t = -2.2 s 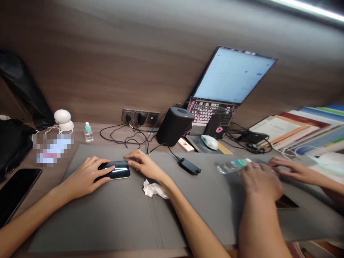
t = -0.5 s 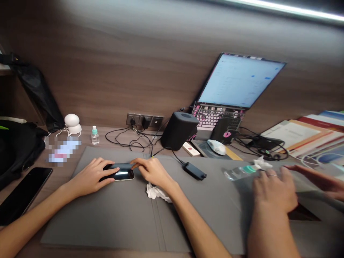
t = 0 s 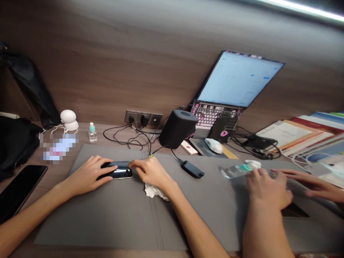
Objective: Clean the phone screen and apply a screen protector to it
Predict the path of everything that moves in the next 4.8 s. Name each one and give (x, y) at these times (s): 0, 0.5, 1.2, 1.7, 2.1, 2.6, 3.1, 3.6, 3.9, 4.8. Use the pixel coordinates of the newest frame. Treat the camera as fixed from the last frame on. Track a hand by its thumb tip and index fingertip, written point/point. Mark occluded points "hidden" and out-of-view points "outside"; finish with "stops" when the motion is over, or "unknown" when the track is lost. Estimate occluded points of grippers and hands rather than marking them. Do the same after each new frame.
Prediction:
black smartphone with light rim: (116, 170) (115, 171) (114, 172) (114, 171) (114, 171) (114, 171) (114, 171) (113, 172) (109, 174) (114, 173)
left hand: (111, 178)/(118, 168) (111, 180)/(116, 165) (102, 181)/(110, 162) (102, 178)/(108, 165) (102, 178)/(111, 158) (102, 178)/(111, 157) (102, 179)/(110, 153) (102, 182)/(110, 157) (102, 183)/(109, 158) (106, 184)/(110, 164)
right hand: (138, 168)/(129, 168) (138, 168)/(129, 169) (138, 167)/(129, 169) (139, 167)/(129, 167) (139, 167)/(128, 166) (138, 168)/(125, 168) (135, 169)/(124, 170) (129, 171)/(115, 170) (119, 172)/(103, 165) (141, 158)/(131, 151)

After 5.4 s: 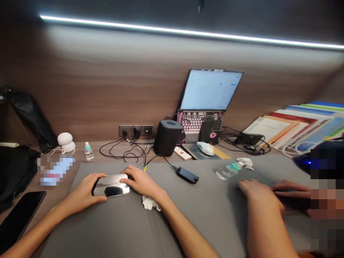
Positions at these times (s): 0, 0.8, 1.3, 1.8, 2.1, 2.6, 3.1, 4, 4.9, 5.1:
black smartphone with light rim: (111, 186) (112, 185) (112, 186) (112, 185) (112, 186) (110, 188) (107, 190) (102, 191) (108, 189) (107, 189)
crumpled white tissue: (150, 204) (150, 204) (150, 204) (154, 205) hidden hidden hidden (109, 185) (113, 185) (114, 185)
left hand: (105, 196)/(106, 178) (106, 196)/(107, 176) (107, 196)/(108, 177) (106, 198)/(107, 172) (107, 198)/(110, 174) (108, 199)/(112, 178) (110, 200)/(112, 174) stops
right hand: (120, 180)/(120, 177) (126, 180)/(122, 177) (131, 173)/(125, 171) (147, 202)/(146, 190) (148, 188)/(141, 189) (131, 178)/(126, 179) (130, 184)/(125, 187) (114, 186)/(111, 193) (121, 183)/(117, 186) (117, 184)/(110, 181)

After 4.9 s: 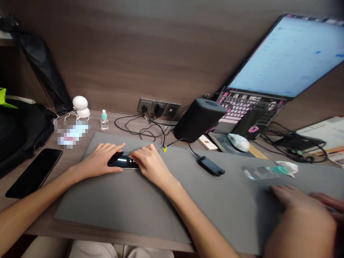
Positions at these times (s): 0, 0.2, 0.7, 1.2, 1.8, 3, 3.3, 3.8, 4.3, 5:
black smartphone with light rim: (125, 161) (124, 161) (121, 161) (128, 160) (125, 161) (113, 164) (113, 164) (128, 160) stops
crumpled white tissue: (126, 157) (127, 157) hidden hidden hidden (109, 162) (130, 149) (148, 146) (153, 146) (163, 146)
left hand: (123, 170)/(126, 145) (124, 170)/(126, 144) (124, 170)/(125, 143) (123, 169)/(124, 144) (123, 169)/(124, 145) (104, 136)/(116, 138) (111, 144)/(117, 143) (117, 157)/(121, 146) (117, 152)/(119, 140) (118, 152)/(121, 150)
right hand: (136, 156)/(130, 158) (131, 157)/(124, 152) (131, 158)/(122, 153) (150, 152)/(145, 155) (145, 158)/(140, 160) (115, 164)/(110, 167) (134, 149)/(128, 149) (148, 145)/(143, 141) (138, 157)/(139, 153) (140, 152)/(135, 157)

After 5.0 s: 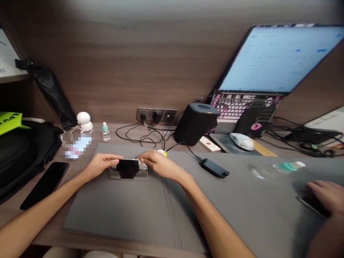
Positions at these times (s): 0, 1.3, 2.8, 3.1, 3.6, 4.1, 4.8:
right hand: (141, 160)/(136, 165) (138, 160)/(137, 165) (131, 164)/(138, 165) (132, 162)/(137, 167) (133, 165)/(135, 166) (135, 161)/(134, 166) (131, 162)/(132, 166)

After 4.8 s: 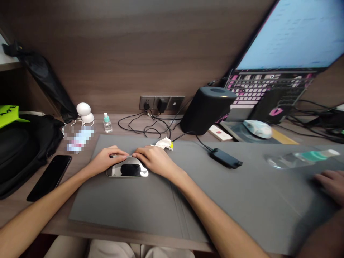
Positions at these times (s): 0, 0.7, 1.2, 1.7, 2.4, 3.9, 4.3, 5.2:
crumpled white tissue: (164, 143) (164, 143) (148, 144) (140, 151) (143, 158) (134, 159) (114, 159) (134, 167)
left hand: (126, 156)/(128, 157) (113, 140)/(117, 137) unknown
right hand: (134, 154)/(135, 158) (156, 133)/(148, 127) (150, 144)/(146, 141) (144, 152)/(143, 154) (145, 159)/(143, 160) (137, 158)/(135, 163) (120, 156)/(116, 161) (134, 166)/(133, 171)

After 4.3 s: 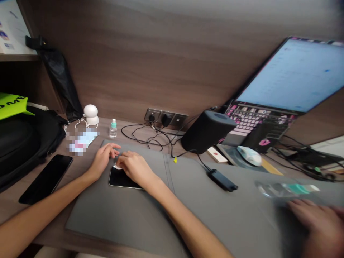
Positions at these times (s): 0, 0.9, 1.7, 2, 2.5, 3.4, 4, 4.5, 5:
black smartphone with light rim: (127, 178) (127, 178) (127, 178) (127, 178) (127, 178) (127, 178) (127, 178) (127, 178) (136, 175)
crumpled white tissue: (118, 166) (139, 178) (135, 183) (130, 185) (125, 183) (142, 186) (135, 189) (163, 175) (157, 162)
left hand: (112, 145)/(111, 158) (117, 144)/(126, 155) (117, 146)/(127, 158) (118, 147)/(128, 159) (118, 147)/(127, 159) (120, 149)/(129, 160) (118, 147)/(126, 157) (123, 153)/(128, 159) (139, 190)/(143, 168)
right hand: (124, 164)/(120, 169) (140, 176)/(137, 181) (138, 181)/(133, 188) (135, 182)/(129, 189) (127, 180)/(125, 188) (143, 184)/(142, 192) (137, 188)/(136, 197) (165, 168)/(161, 169) (158, 161)/(152, 159)

